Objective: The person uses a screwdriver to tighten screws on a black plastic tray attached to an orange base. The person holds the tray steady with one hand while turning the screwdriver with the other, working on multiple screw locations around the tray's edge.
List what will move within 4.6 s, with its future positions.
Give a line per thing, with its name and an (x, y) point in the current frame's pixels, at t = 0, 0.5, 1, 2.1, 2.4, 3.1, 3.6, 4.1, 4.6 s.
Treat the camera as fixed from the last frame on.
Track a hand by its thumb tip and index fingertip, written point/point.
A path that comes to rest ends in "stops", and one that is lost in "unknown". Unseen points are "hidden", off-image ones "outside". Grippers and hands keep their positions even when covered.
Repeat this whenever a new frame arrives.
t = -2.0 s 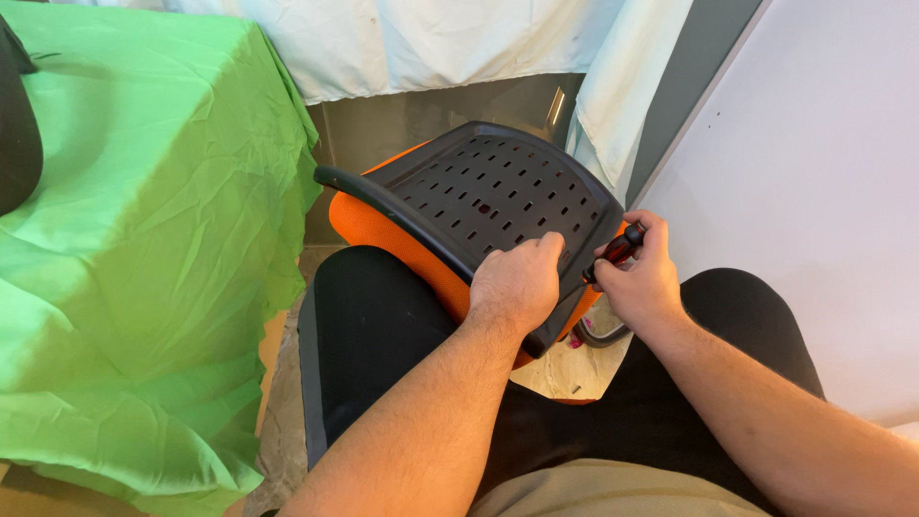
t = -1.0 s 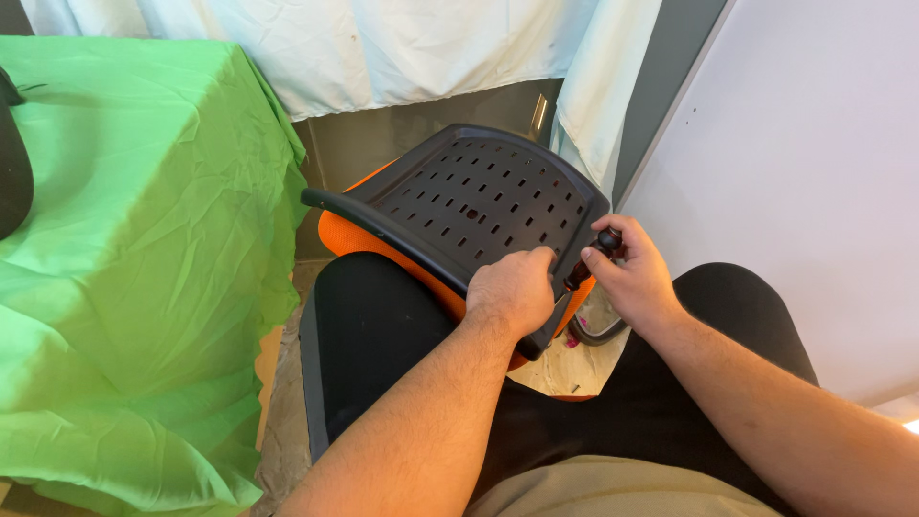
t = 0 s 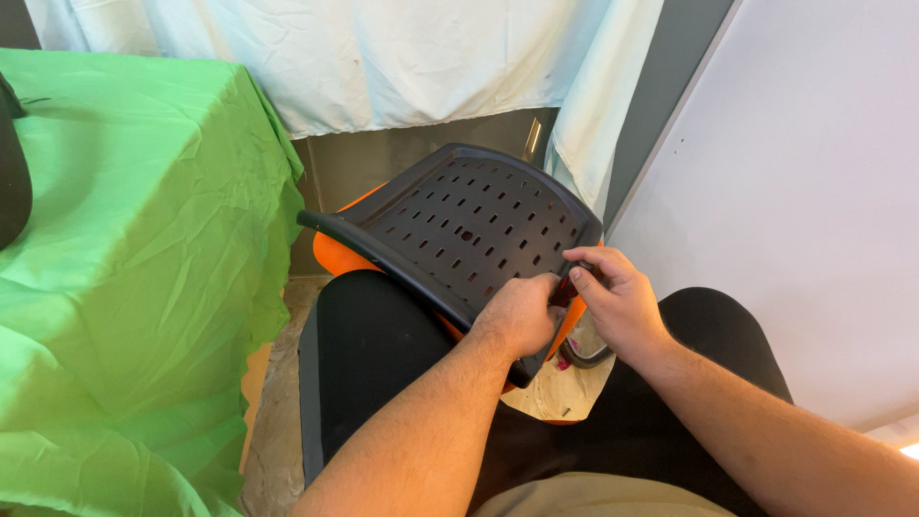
left hand: (563, 311)/(563, 297) (556, 304)/(551, 295) (565, 307)/(561, 285) (566, 308)/(558, 288) (559, 308)/(555, 283) (561, 313)/(550, 297) (479, 272)/(467, 247) (470, 278)/(399, 262) (483, 282)/(448, 268)
right hand: (576, 273)/(566, 259) (593, 272)/(577, 249) (591, 262)/(579, 242) (584, 263)/(573, 248) (585, 258)/(570, 248) (573, 267)/(559, 255) (554, 294)/(553, 265) (565, 276)/(571, 253) (558, 273)/(563, 247)

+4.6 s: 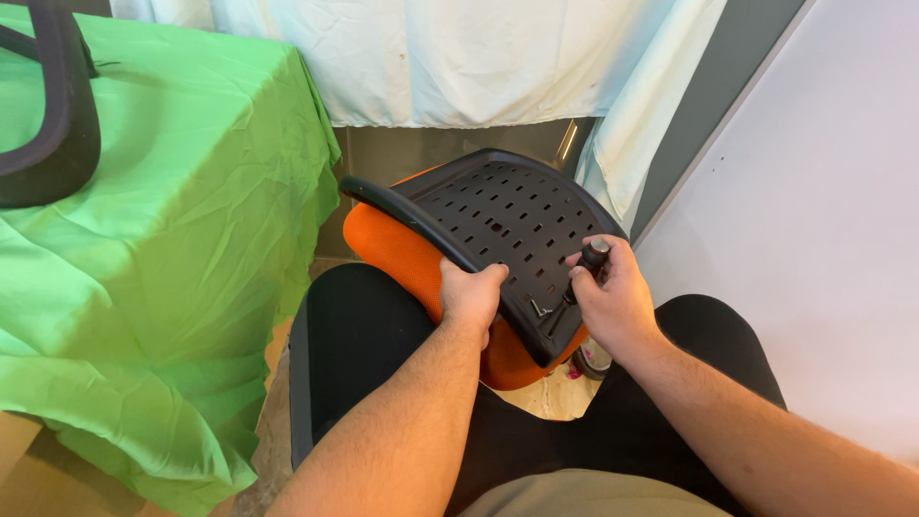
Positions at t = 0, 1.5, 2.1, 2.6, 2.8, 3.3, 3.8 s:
left hand: (502, 272)/(470, 257) (581, 290)/(577, 269) stops
right hand: (577, 269)/(584, 244) (601, 245)/(589, 231) stops

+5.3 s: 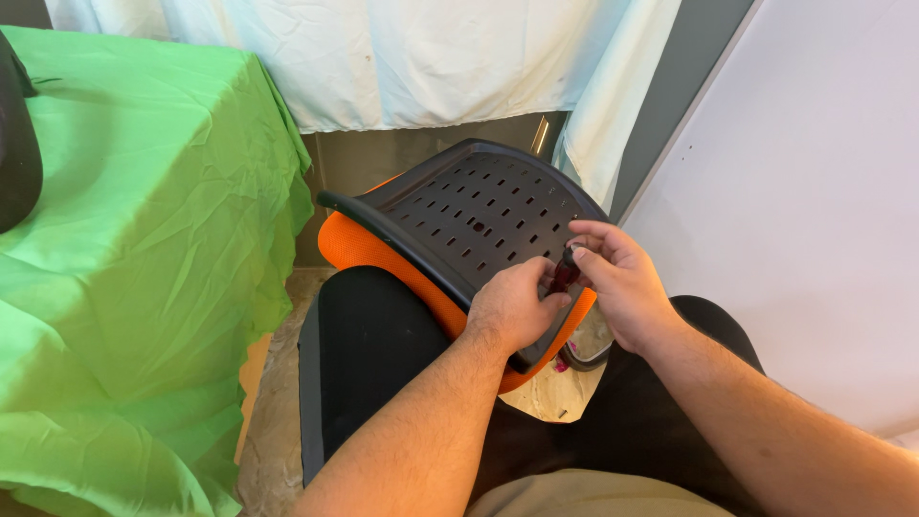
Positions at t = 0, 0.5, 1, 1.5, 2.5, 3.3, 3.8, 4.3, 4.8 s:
right hand: (581, 249)/(570, 227) (581, 248)/(568, 236) (577, 251)/(566, 238) (578, 252)/(564, 241) (573, 253)/(559, 242) (579, 249)/(561, 242) (578, 250)/(564, 235) (574, 256)/(561, 239) (573, 259)/(558, 245)

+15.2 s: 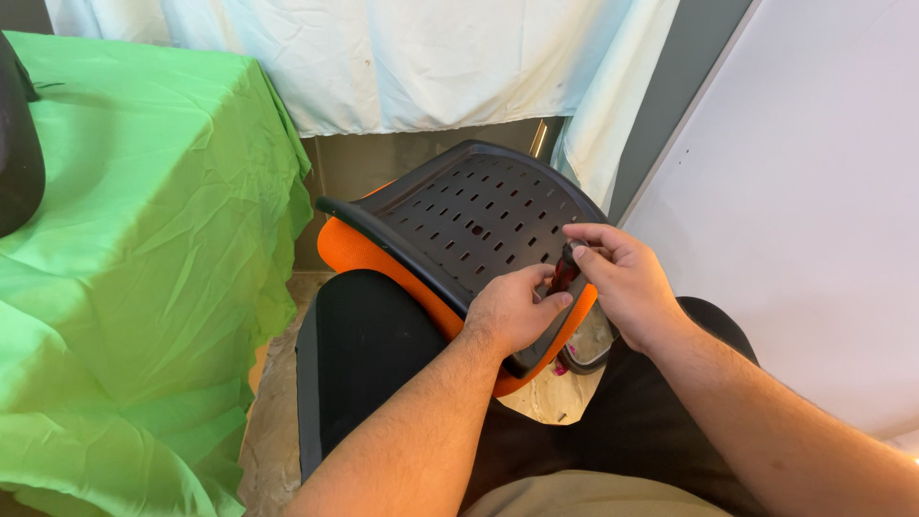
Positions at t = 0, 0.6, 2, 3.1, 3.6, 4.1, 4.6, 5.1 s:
left hand: (566, 302)/(551, 278) (564, 298)/(553, 276) (558, 301)/(550, 285) (569, 309)/(553, 297) (570, 314)/(554, 290) (563, 309)/(553, 295) (574, 318)/(556, 303) (562, 309)/(556, 289)
right hand: (580, 250)/(566, 234) (582, 246)/(566, 227) (588, 254)/(563, 234) (541, 341)/(550, 341) (541, 341)/(550, 340) (542, 341)/(549, 338) (562, 261)/(559, 247) (569, 262)/(563, 241)

